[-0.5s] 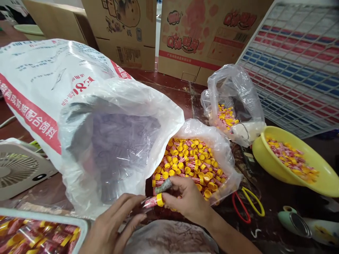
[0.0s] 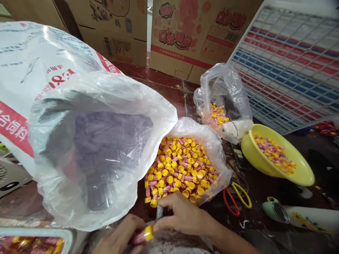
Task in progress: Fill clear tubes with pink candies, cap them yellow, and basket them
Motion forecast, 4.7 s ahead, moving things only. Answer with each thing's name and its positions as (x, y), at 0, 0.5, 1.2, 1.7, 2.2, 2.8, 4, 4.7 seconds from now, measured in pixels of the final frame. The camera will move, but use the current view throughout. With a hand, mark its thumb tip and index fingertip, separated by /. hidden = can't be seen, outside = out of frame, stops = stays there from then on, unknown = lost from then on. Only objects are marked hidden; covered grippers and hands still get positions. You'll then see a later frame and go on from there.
yellow cap with pink candy: (146, 234) (104, 214) (120, 241) hidden hidden hidden hidden hidden
right hand: (154, 217)/(167, 215) (175, 177)/(173, 179) (146, 214)/(156, 210) (156, 196)/(162, 196) (160, 198)/(157, 200) (165, 194)/(166, 193) (165, 174)/(163, 176) (164, 188)/(165, 188)

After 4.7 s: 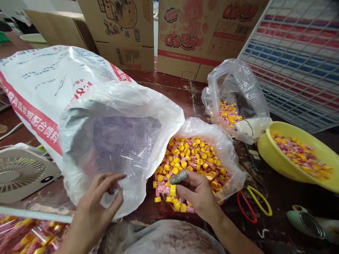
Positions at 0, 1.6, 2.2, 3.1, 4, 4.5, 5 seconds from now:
yellow cap with pink candy: hidden hidden (165, 198) (137, 185) (132, 235) hidden hidden
right hand: (171, 186)/(173, 187) (173, 183)/(171, 182) (166, 195)/(170, 193) (178, 188)/(180, 188) (159, 205)/(169, 205) (176, 192)/(178, 193) (178, 189)/(176, 194)

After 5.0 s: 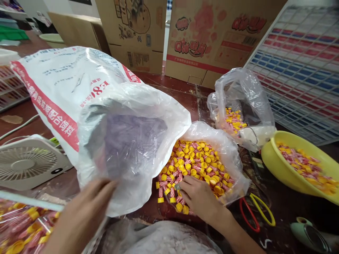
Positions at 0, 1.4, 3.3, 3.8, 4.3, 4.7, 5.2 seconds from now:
yellow cap with pink candy: hidden hidden hidden (175, 199) (167, 196) (170, 201) (161, 209)
clear plastic tube: hidden hidden hidden hidden (140, 198) (149, 204) (152, 212)
right hand: (182, 190)/(180, 194) (172, 191)/(173, 193) (163, 203)/(161, 203) (172, 191)/(173, 198) (170, 192)/(168, 189) (173, 198)/(171, 194) (164, 208)/(170, 203)

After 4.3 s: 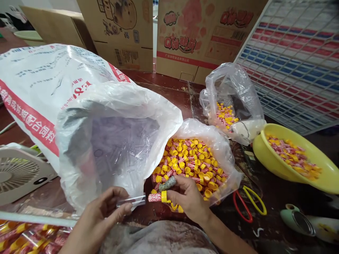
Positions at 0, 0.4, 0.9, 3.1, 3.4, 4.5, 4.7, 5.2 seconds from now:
yellow cap with pink candy: (159, 198) (163, 202) (154, 212) hidden hidden hidden hidden hidden
clear plastic tube: (131, 202) (140, 208) (144, 215) hidden hidden hidden hidden hidden
yellow cap with pink candy: hidden hidden hidden hidden hidden (159, 208) (156, 213) (107, 196)
left hand: (132, 201)/(127, 200) (144, 208)/(140, 208) (153, 216)/(155, 213) unknown
right hand: (162, 194)/(160, 190) (165, 199)/(164, 195) (156, 210)/(163, 205) (155, 195)/(154, 195) (158, 192)/(154, 194) (162, 205)/(169, 204) (155, 210)/(166, 208) (160, 194)/(160, 191)

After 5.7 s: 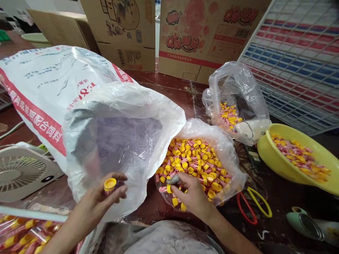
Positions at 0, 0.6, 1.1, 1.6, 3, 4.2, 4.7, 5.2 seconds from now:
yellow cap with pink candy: (110, 185) (130, 213) (116, 231) outside hidden hidden hidden hidden
yellow cap with pink candy: (167, 189) (158, 206) (145, 214) (131, 223) hidden hidden hidden hidden
clear plastic tube: (121, 185) (148, 209) (135, 217) (121, 227) hidden hidden hidden hidden
left hand: (126, 185)/(127, 181) (155, 212)/(156, 203) unknown
right hand: (170, 186)/(173, 190) (157, 205)/(170, 204) (178, 193)/(182, 198) (157, 214)/(160, 216) (163, 199)/(167, 203) outside outside outside

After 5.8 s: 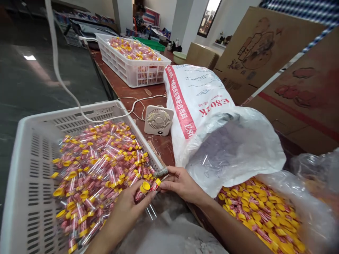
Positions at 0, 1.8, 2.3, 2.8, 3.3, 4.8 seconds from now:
yellow cap with pink candy: (144, 189) hidden hidden (242, 199) (244, 201) hidden
clear plastic tube: (149, 193) hidden hidden (258, 222) (257, 220) hidden
left hand: (157, 191)/(155, 193) outside unknown
right hand: (158, 187)/(156, 178) outside (298, 250)/(300, 252) (298, 236)/(294, 226) (258, 226)/(258, 208) (248, 216)/(246, 217)

